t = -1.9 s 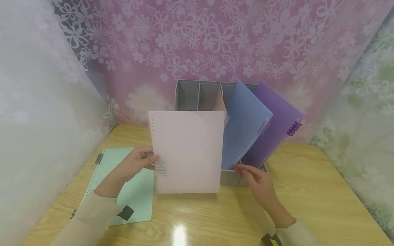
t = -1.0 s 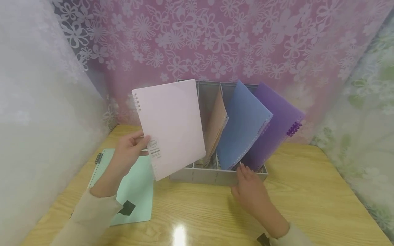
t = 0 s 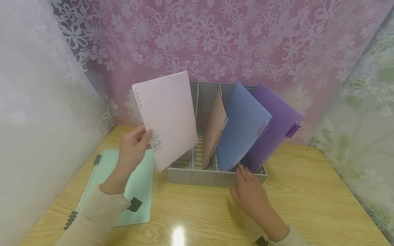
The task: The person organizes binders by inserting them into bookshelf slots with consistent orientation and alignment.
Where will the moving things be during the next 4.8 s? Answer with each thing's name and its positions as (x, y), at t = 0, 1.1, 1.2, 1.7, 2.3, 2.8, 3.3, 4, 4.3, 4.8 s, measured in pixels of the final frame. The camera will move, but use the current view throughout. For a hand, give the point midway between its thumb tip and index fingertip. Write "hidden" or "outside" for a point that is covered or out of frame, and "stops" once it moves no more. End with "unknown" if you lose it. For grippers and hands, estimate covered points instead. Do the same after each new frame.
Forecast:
pale pink binder notebook: (167, 120) (195, 114) (199, 115) (205, 115) (209, 117) (211, 122) (212, 124) stops
left hand: (158, 129) (190, 124) (193, 124) (201, 125) (208, 127) (212, 132) (213, 136) (216, 138) (216, 139) (212, 139)

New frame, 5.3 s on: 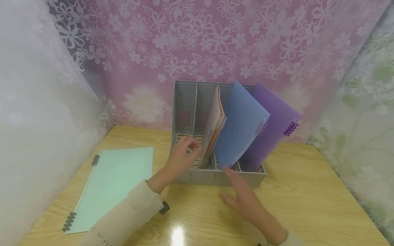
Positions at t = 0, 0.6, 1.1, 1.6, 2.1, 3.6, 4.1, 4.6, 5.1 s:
mint green binder notebook: (113, 187) (113, 187) (113, 187) (113, 187) (113, 187) hidden hidden (115, 183) (119, 175)
left hand: (205, 147) (184, 161) (165, 157) (148, 159) (124, 159) unknown
right hand: (225, 181) (205, 190) (182, 192) (170, 187) (164, 192) (159, 188) (158, 189) (156, 187) (158, 181)

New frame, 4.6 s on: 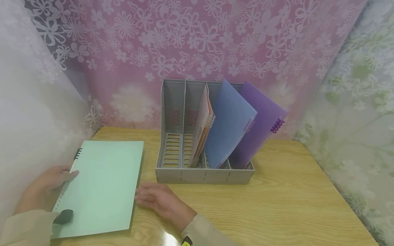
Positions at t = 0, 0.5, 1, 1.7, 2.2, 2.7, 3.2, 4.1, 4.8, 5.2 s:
mint green binder notebook: (102, 186) (106, 177) (122, 170) (152, 166) (174, 164) (184, 162) (186, 162) (165, 148) (141, 130) (131, 114)
left hand: (84, 171) (86, 165) (102, 155) (130, 152) (149, 153) (158, 152) (161, 155) (140, 150) (118, 139) (117, 132)
right hand: (145, 188) (147, 182) (159, 175) (185, 174) (204, 177) (212, 175) (215, 176) (225, 166) (226, 171) (225, 171)

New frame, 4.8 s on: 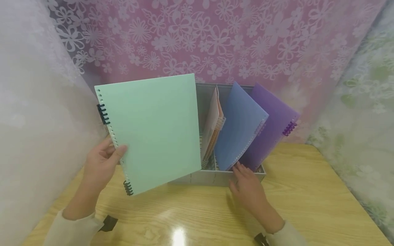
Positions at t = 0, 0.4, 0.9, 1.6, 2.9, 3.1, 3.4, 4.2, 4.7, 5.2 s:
mint green binder notebook: (154, 131) (146, 116) (150, 107) (168, 104) (178, 102) (180, 105) (183, 109) (190, 116) (191, 122) (191, 123)
left hand: (132, 139) (131, 133) (140, 126) (157, 117) (170, 112) (175, 115) (181, 120) (191, 133) (192, 138) (192, 140)

